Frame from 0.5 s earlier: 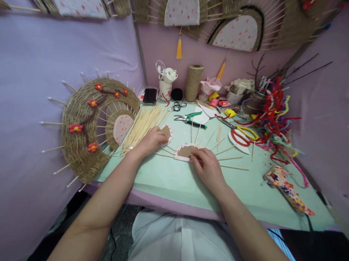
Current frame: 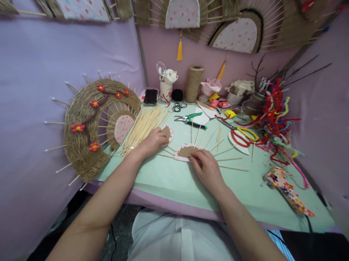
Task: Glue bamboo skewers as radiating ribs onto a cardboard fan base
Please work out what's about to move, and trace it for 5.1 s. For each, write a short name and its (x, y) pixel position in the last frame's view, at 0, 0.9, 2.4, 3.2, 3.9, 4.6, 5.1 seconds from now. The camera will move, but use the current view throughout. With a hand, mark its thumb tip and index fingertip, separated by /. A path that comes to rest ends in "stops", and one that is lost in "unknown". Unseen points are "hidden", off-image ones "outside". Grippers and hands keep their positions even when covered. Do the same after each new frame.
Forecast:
bamboo skewer: (170, 148) (160, 141) (160, 139) (171, 147) (172, 148) hidden hidden
left hand: (169, 142)/(167, 148) (171, 149)/(174, 146) (174, 150)/(176, 149) (172, 144)/(175, 145) (173, 147)/(174, 149) stops

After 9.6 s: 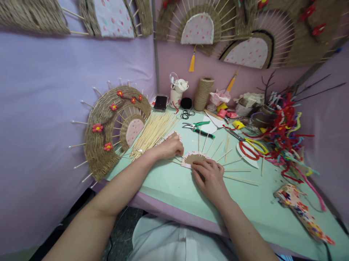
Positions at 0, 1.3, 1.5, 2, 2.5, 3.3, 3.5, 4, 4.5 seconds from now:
bamboo skewer: hidden hidden hidden hidden hidden hidden (245, 99) (211, 137) (170, 121)
bamboo skewer: hidden hidden hidden hidden hidden hidden hidden (222, 169) (220, 185)
left hand: (179, 152)/(181, 157) (186, 151)/(186, 151) (222, 176)/(225, 175) (240, 189)/(241, 192) (234, 188)/(237, 190) (234, 189)/(232, 190) (232, 180)/(239, 176) (219, 155)/(217, 158) (172, 118)/(167, 122)
right hand: (195, 169)/(191, 168) (197, 168)/(194, 167) (206, 169)/(201, 163) (239, 158)/(236, 157) (240, 135)/(239, 138) (233, 120)/(236, 123) (254, 98)/(251, 99) (221, 148)/(221, 151) (210, 207)/(205, 208)

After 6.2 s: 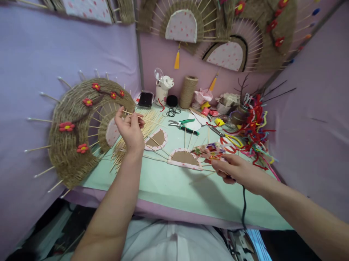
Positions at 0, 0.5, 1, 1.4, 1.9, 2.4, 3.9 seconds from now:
floral hot glue gun: (211, 152) (184, 148) (182, 148) (181, 149) (182, 148) (181, 147) (269, 180)
bamboo skewer: (133, 114) (132, 115) (133, 116) (133, 116) (134, 116) (133, 116) (156, 129)
left hand: (137, 112)/(124, 106) (137, 112)/(125, 107) (137, 112)/(127, 108) (138, 113)/(126, 108) (137, 113)/(127, 109) (137, 112)/(126, 108) (159, 130)/(155, 122)
right hand: (208, 160)/(218, 169) (183, 152)/(195, 159) (181, 153)/(193, 159) (181, 153)/(194, 159) (180, 153)/(194, 158) (179, 151)/(194, 157) (265, 185)/(265, 188)

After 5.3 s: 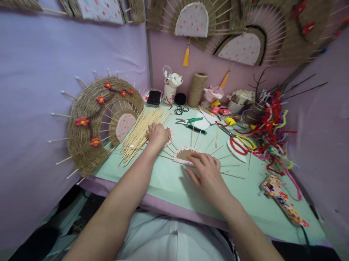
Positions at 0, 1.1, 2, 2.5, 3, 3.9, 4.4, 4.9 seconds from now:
bamboo skewer: (166, 136) (167, 136) (180, 140) stops
left hand: (169, 128)/(163, 129) (161, 121)/(158, 117) (175, 145)/(177, 146) (173, 144)/(175, 146) stops
right hand: (188, 168)/(186, 160) (189, 164)/(187, 160) (194, 163)/(191, 160) (193, 163)/(190, 162) (185, 167)/(184, 160) stops

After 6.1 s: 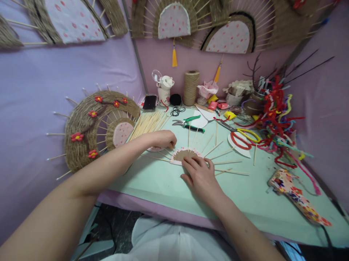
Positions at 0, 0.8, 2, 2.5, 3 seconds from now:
floral hot glue gun: (296, 194) (296, 194) (296, 194) (289, 191) (284, 189)
bamboo skewer: (224, 172) (224, 172) (217, 185) (197, 162) (147, 118)
left hand: (170, 147)/(171, 150) (169, 136)/(171, 137) (196, 190)/(201, 191) (182, 184)/(188, 180) (154, 134)/(154, 131)
right hand: (183, 172)/(182, 163) (183, 172)/(181, 162) (227, 178)/(224, 171) (252, 178)/(247, 168) (270, 183)/(267, 175)

